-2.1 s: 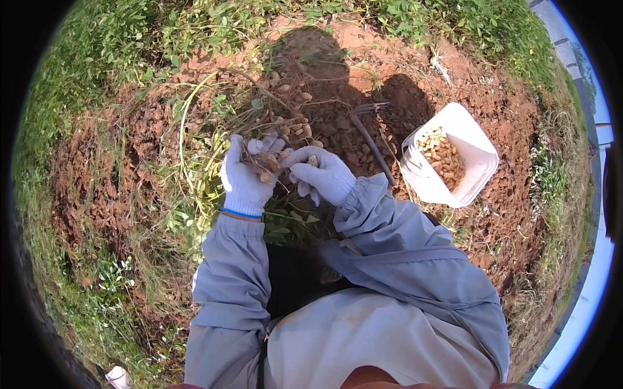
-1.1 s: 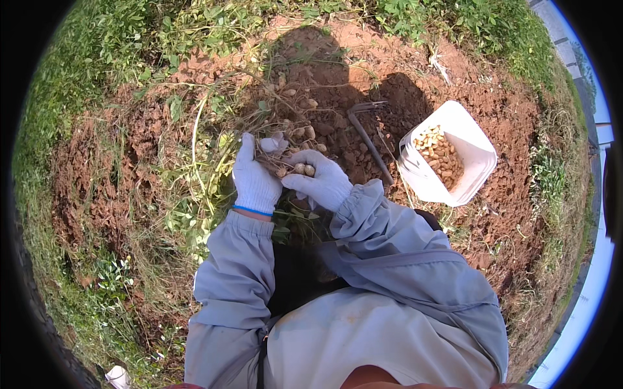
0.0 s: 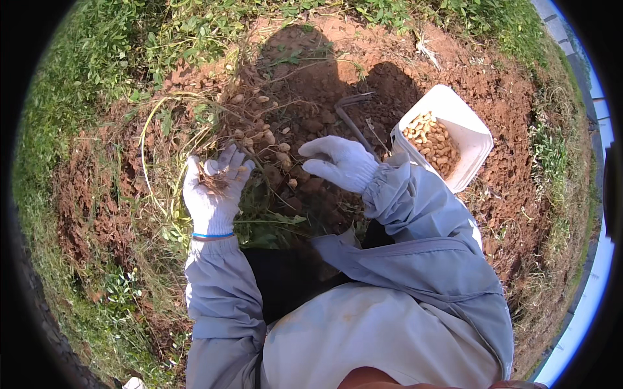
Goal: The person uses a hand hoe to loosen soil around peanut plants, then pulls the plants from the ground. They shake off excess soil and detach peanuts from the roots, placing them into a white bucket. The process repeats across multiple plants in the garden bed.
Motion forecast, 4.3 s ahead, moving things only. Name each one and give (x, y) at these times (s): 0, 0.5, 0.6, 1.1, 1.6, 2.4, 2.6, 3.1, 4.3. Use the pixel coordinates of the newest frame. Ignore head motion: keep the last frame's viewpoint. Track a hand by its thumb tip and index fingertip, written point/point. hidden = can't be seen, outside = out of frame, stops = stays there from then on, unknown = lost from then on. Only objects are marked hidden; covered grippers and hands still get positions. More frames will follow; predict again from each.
uprooted peanut plant bunch: (214, 154) (223, 162) (216, 166) (204, 170) (177, 155) (169, 162) (170, 163) (157, 170) (163, 169)
left hand: (188, 157)/(210, 167) (248, 227)/(267, 210) (288, 226)/(294, 213) (258, 187)/(259, 178) (194, 157)/(195, 138) (202, 168)/(210, 162) (200, 165)/(214, 153) (161, 174)/(185, 146) (173, 170)/(196, 166)
right hand: (308, 169)/(306, 145) (248, 186)/(256, 171) (244, 191)/(251, 173) (237, 207)/(244, 188) (261, 202)/(252, 184) (190, 154)/(194, 144) (198, 161)/(202, 151) (241, 171)/(240, 158) (223, 160)/(233, 159)

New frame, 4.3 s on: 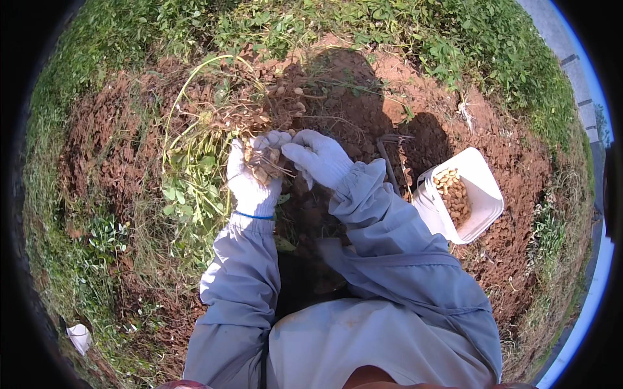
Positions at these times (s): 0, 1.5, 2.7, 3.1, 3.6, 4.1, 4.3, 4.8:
uprooted peanut plant bunch: (224, 134) (224, 132) (247, 132) (250, 127) (246, 134) (246, 136) (247, 133) (262, 140)
handful of peanuts: hidden (320, 218) (293, 242) (478, 177) hidden hidden hidden hidden
left hand: (231, 139)/(259, 145) (226, 138)/(250, 160) (264, 139)/(297, 146) (264, 136)/(299, 127) (269, 150)/(292, 139) (276, 158)/(283, 155) (273, 158)/(282, 154) (264, 156)/(281, 150)
right hand: (285, 149)/(290, 152) (311, 228)/(309, 230) (292, 258)/(288, 247) (473, 175)/(474, 171) (293, 193)/(299, 181) (291, 152)/(294, 140) (278, 154)/(291, 146) (309, 206)/(307, 204)

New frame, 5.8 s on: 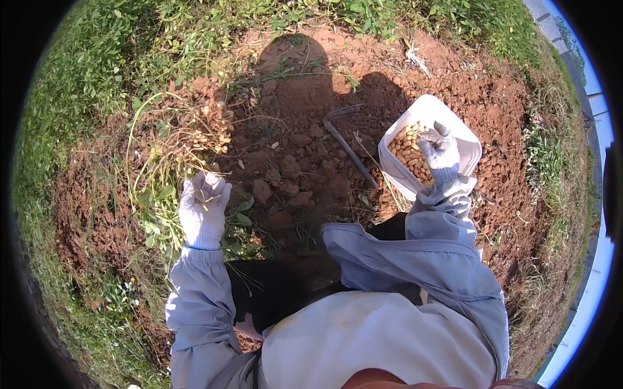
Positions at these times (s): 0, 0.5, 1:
uprooted peanut plant bunch: (183, 151) (183, 151) (189, 175)
left hand: (191, 180)/(203, 172) (204, 185)/(215, 178) (255, 217)/(258, 207)
right hand: (421, 140)/(424, 133) (360, 130)/(367, 105) (200, 126)/(209, 121)

